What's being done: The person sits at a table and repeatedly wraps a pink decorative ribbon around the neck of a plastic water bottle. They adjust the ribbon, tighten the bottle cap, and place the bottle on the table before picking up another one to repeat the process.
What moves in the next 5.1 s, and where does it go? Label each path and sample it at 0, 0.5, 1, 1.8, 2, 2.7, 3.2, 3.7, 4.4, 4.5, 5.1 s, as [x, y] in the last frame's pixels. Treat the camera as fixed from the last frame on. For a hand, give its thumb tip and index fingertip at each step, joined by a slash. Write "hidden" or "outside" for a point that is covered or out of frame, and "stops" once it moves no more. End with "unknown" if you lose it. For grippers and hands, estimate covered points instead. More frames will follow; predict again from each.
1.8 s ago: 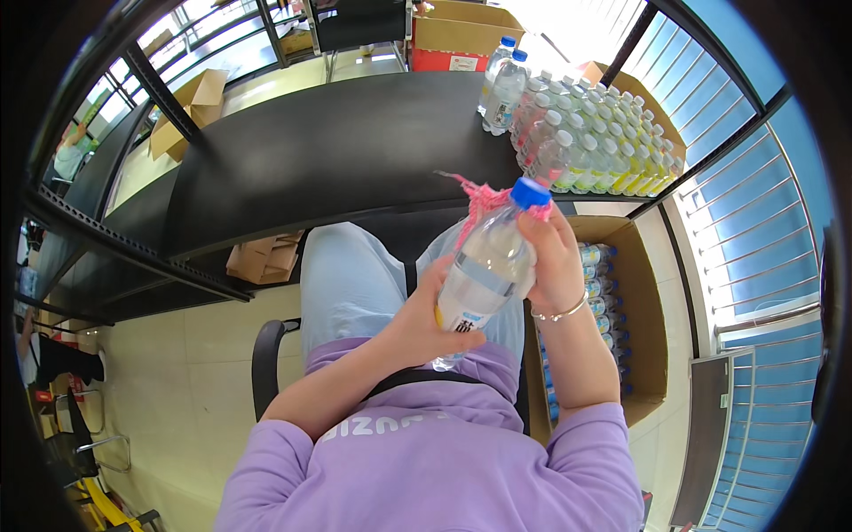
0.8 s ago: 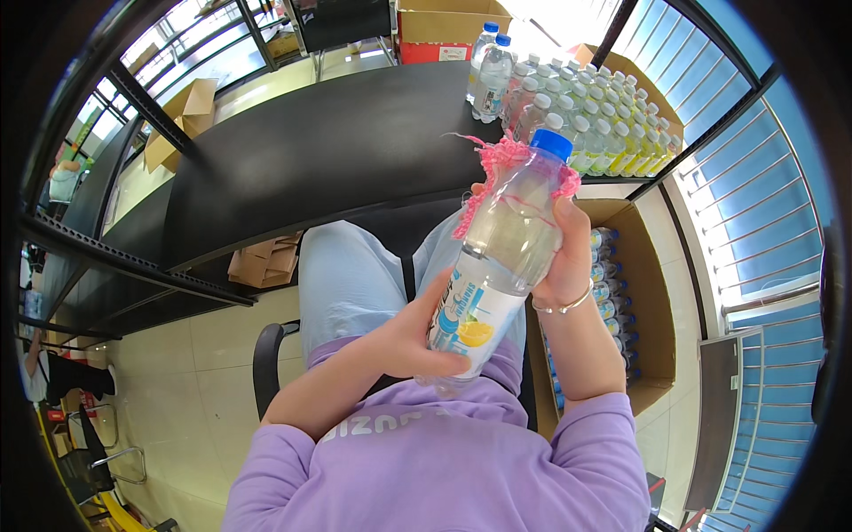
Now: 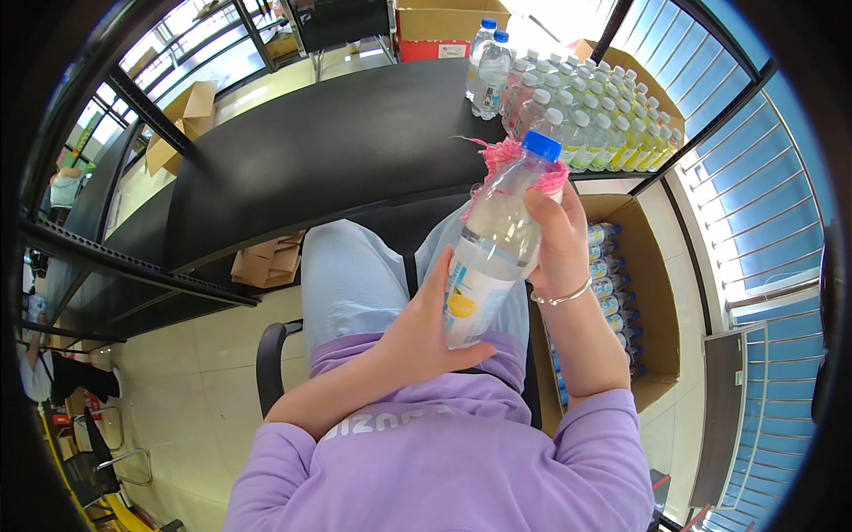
clear plastic bottle with blue cap and lemon label: [495, 245] [493, 252] [492, 258] [492, 251] [497, 255] [499, 251] [478, 240] [465, 255] [428, 274] [419, 269] [373, 218]
white cloth with pink frayed edging: [515, 168] [501, 172] [495, 180] [508, 178] [508, 184] [511, 181] [478, 214] [449, 234] [421, 289] [420, 292] [461, 262]
left hand: [483, 343]/[447, 250] [480, 352]/[462, 259] [473, 353]/[473, 271] [480, 353]/[448, 257] [478, 369]/[467, 264] [473, 333]/[467, 269] [460, 322]/[433, 238] [438, 296]/[436, 219] [372, 156]/[394, 162] [356, 146]/[373, 153] [308, 132]/[309, 137]
right hand: [525, 197]/[517, 165] [536, 198]/[501, 167] [521, 200]/[491, 172] [530, 216]/[499, 167] [550, 222]/[487, 179] [554, 225]/[495, 171] [538, 233]/[474, 214] [519, 215]/[438, 230] [487, 236]/[409, 265] [488, 238]/[412, 266] [447, 303]/[454, 223]

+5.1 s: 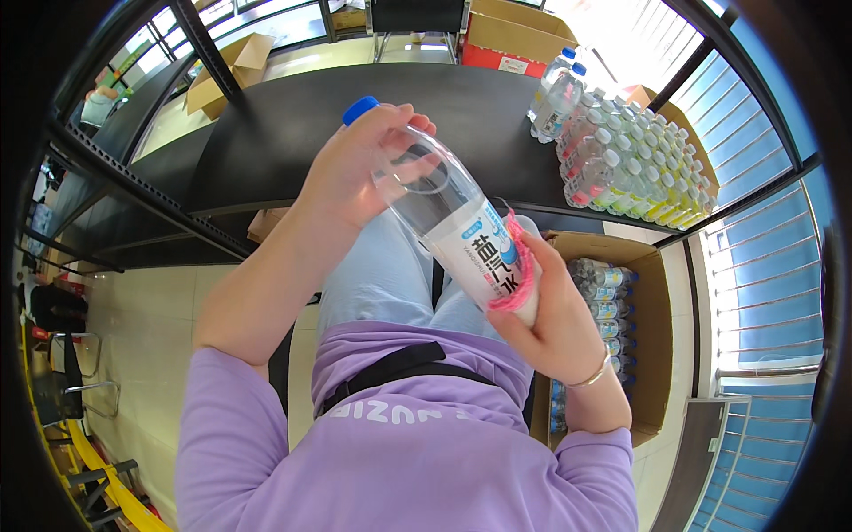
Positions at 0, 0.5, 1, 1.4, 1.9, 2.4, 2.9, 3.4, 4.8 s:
clear plastic bottle with blue cap and lemon label: [450, 213] [489, 249] [471, 231] [442, 205] [451, 215] [442, 273] [453, 299] [500, 234] [440, 246]
white cloth with pink frayed edging: [520, 277] [507, 275] [517, 270] [560, 237] [532, 277] [504, 266] [473, 353] [530, 280] [497, 317]
left hand: [404, 108]/[402, 114] [509, 209]/[491, 198] [455, 160]/[436, 154] [363, 115]/[344, 109] [408, 160]/[373, 146] [374, 222]/[356, 188] [391, 175]/[437, 143] [473, 211]/[474, 162] [362, 219]/[490, 164]
right hand: [498, 312]/[523, 238] [479, 295]/[527, 229] [489, 293]/[525, 222] [560, 240]/[535, 217] [551, 222]/[509, 214] [510, 266]/[476, 274] [524, 371]/[429, 338] [499, 319]/[467, 263] [475, 366]/[426, 310]

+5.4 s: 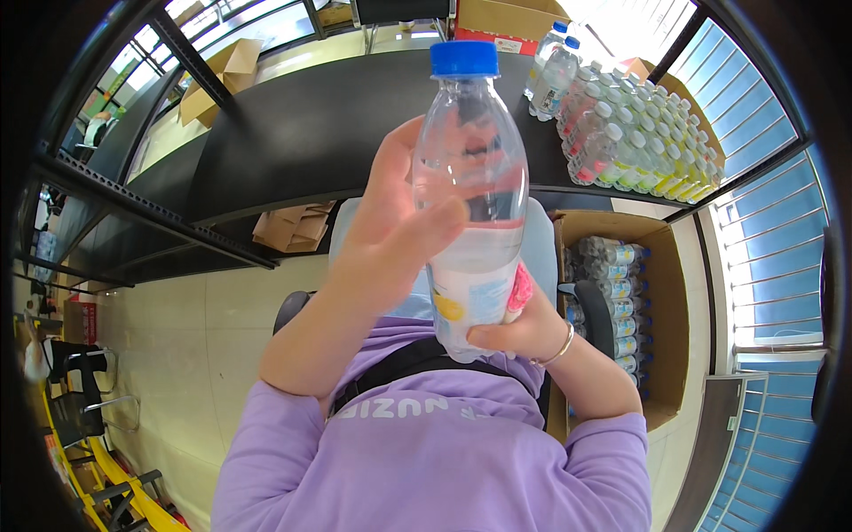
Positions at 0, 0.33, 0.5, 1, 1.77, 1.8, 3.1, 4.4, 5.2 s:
clear plastic bottle with blue cap and lemon label: [471, 213] [460, 217] [461, 218] [480, 244] [503, 202] [503, 199] [515, 103] [535, 94] [565, 92]
white cloth with pink frayed edging: [516, 293] [507, 301] [508, 304] [530, 306] [543, 267] [542, 266] [529, 165] [537, 150] [533, 144]
left hand: [460, 185]/[451, 111] [455, 207]/[451, 124] [461, 209]/[454, 126] [477, 236]/[484, 159] [487, 193]/[495, 153] [486, 190]/[496, 151] [511, 155]/[502, 127] [538, 125]/[514, 101] [560, 120]/[544, 93]
right hand: [469, 342]/[461, 259] [457, 345]/[463, 262] [460, 349]/[466, 260] [471, 338]/[524, 261] [496, 308]/[523, 211] [496, 306]/[523, 209] [507, 187]/[506, 143] [521, 147]/[534, 134] [523, 146]/[551, 130]

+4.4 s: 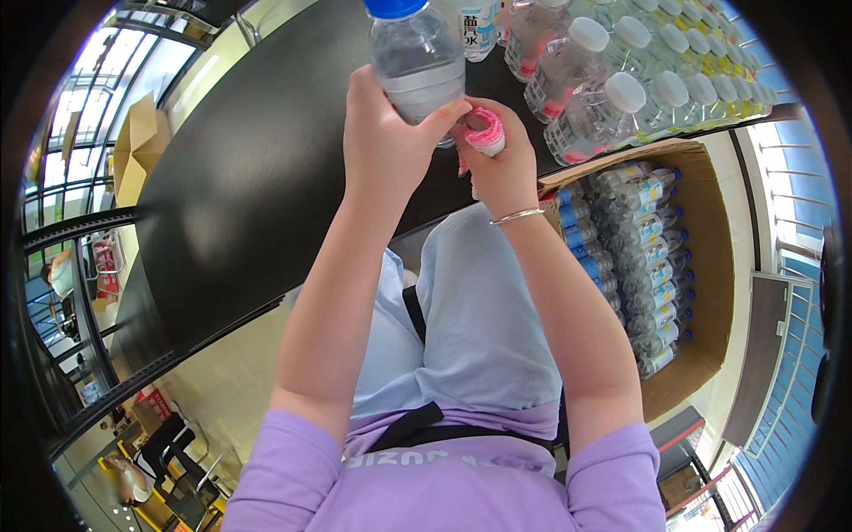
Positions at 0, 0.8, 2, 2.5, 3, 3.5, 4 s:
clear plastic bottle with blue cap and lemon label: [421, 69] [488, 24] [494, 15] stops
white cloth with pink frayed edging: [482, 134] [472, 123] [479, 120] [478, 119] [456, 154] [508, 278] [627, 249]
left hand: [464, 109]/[400, 79] [505, 67]/[455, 25] [498, 63]/[456, 16] [493, 62]/[454, 11] [432, 107]/[434, 93] [482, 263]/[489, 248] [564, 240]/[560, 230]
right hand: [454, 140]/[467, 106] [457, 132]/[495, 86] [464, 133]/[503, 81] [462, 134]/[500, 79] [445, 164]/[492, 115] [520, 273]/[502, 234] [640, 252]/[636, 248]

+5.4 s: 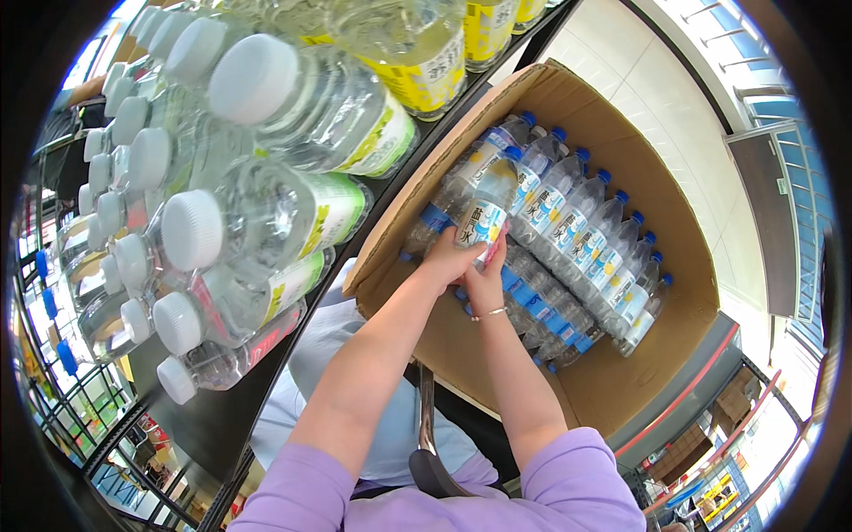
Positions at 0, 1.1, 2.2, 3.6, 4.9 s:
white cloth with pink frayed edging: [495, 246] [407, 425] outside outside outside
clear plastic bottle with blue cap and lemon label: [486, 209] [451, 468] outside outside outside
left hand: [484, 244]/[467, 231] [406, 515]/[429, 426] outside outside outside
right hand: [460, 260]/[500, 230] [464, 528]/[471, 394] outside outside outside

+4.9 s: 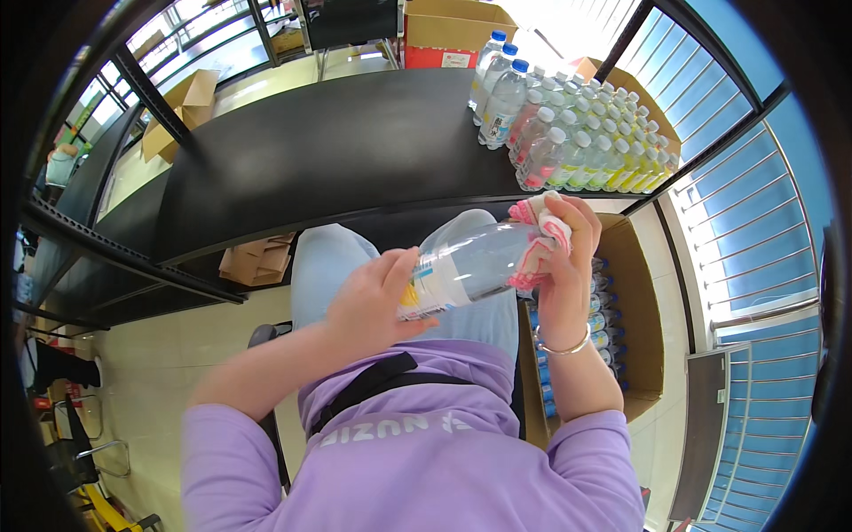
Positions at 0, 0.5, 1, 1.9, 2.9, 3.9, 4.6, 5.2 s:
white cloth with pink frayed edging: [542, 237] [566, 235] [543, 216] [490, 239] [499, 229] [508, 229] [497, 223] [514, 230]
clear plastic bottle with blue cap and lemon label: [469, 269] [458, 303] [448, 259] [458, 260] [475, 275] [479, 275] [475, 287] [477, 279]
left hand: [428, 324]/[417, 251] [412, 359]/[438, 304] [413, 337]/[434, 271] [431, 330]/[410, 263] [439, 367]/[431, 282] [439, 382]/[428, 270] [434, 386]/[441, 283] [448, 372]/[436, 303]
right hand: [544, 248]/[548, 203] [563, 264]/[583, 181] [599, 216]/[554, 165] [523, 222]/[496, 184] [534, 226]/[494, 199] [548, 227]/[498, 188] [559, 239]/[491, 189] [531, 263]/[514, 197]

